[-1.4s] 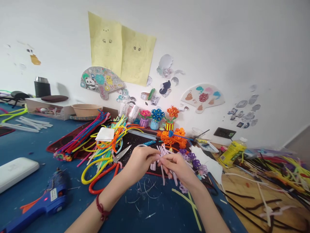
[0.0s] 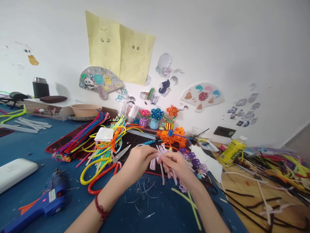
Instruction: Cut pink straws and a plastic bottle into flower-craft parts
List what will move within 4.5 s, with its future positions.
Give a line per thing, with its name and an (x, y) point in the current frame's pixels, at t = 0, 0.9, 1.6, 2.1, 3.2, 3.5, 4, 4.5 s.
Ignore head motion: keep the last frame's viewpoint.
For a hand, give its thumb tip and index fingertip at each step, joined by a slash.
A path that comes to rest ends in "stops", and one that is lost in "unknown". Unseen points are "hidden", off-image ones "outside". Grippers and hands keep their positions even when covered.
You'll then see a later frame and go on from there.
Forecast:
left hand: (156, 154)/(159, 157) (152, 155)/(152, 163) (162, 154)/(157, 160) (161, 158)/(158, 162) (160, 155)/(159, 158) (157, 151)/(158, 154) (158, 151)/(154, 158) (155, 152)/(153, 157)
right hand: (161, 155)/(160, 164) (159, 157)/(157, 163) (160, 158)/(161, 168) (159, 159)/(160, 170) (162, 155)/(155, 165) (157, 161)/(158, 171) (159, 157)/(160, 170) (153, 165)/(157, 175)

